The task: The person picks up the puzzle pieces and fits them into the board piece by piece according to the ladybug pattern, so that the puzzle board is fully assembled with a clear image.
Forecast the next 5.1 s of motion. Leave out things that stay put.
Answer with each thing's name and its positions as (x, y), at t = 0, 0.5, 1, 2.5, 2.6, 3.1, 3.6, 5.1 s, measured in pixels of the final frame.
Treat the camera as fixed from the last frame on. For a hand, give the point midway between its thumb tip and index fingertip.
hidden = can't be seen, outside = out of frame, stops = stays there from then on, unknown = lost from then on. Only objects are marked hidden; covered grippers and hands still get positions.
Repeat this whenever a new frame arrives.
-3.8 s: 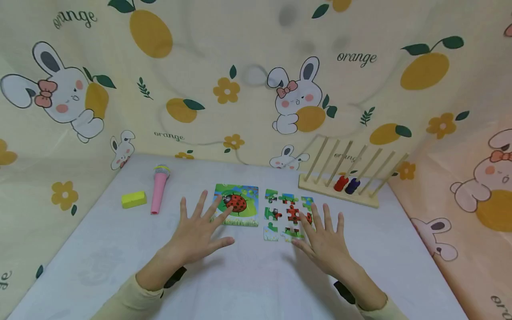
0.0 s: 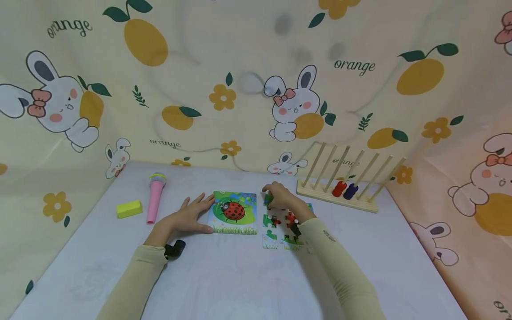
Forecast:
green corner puzzle piece: (269, 198) (269, 196) (247, 197) (220, 197) stops
right hand: (270, 199) (270, 200) (249, 194) (227, 203) (227, 207) unknown

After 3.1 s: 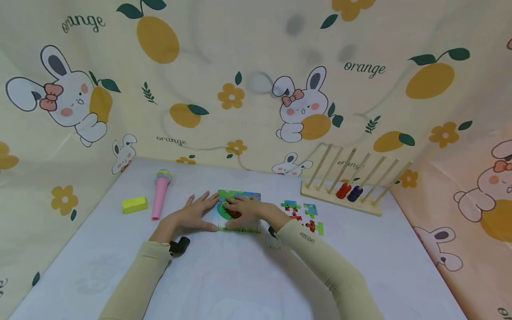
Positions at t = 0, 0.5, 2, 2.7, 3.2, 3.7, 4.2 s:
blue-green edge puzzle piece: (290, 205) (290, 205) (290, 204) (290, 203) (288, 205) (260, 198) (240, 195)

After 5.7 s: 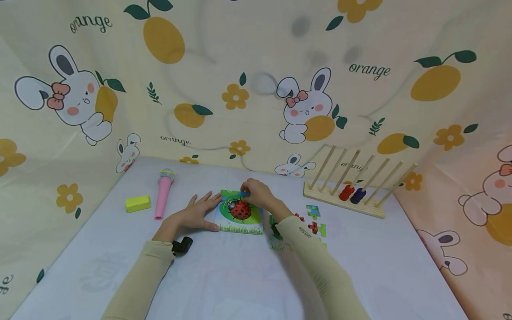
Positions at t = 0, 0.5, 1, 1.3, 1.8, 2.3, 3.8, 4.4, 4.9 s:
right hand: (245, 197) (244, 197) (244, 197) (243, 197) (243, 197) (242, 197) (282, 199) (320, 203) (316, 206)

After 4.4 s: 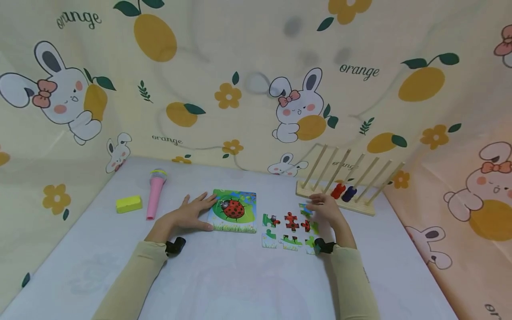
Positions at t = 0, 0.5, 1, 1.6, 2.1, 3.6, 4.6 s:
blue corner puzzle piece: (306, 210) (305, 209) (305, 208) (305, 208) (306, 207) (260, 197) (249, 198)
right hand: (312, 202) (309, 205) (308, 209) (309, 209) (308, 208) (265, 195) (251, 199)

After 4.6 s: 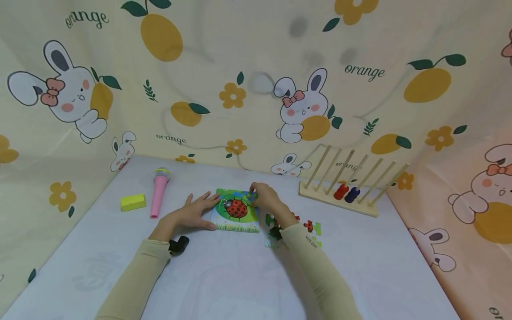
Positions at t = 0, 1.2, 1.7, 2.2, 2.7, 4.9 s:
right hand: (254, 199) (253, 201) (252, 200) (250, 200) (250, 199) (278, 217)

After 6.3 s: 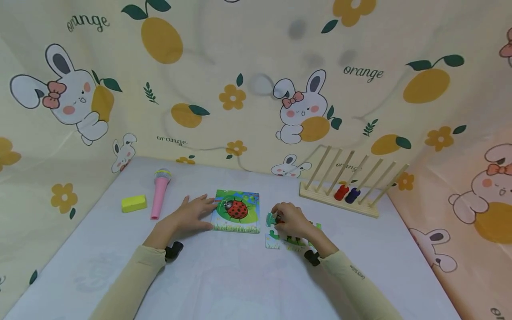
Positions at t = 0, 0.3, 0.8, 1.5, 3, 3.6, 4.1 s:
green puzzle piece with red tab: (273, 219) (273, 219) (273, 218) (273, 218) (272, 219) (247, 209) (232, 203)
left hand: (221, 217) (218, 229) (219, 233) (218, 228) stops
right hand: (277, 220) (278, 221) (276, 219) (275, 219) (277, 217) (251, 207) (235, 206)

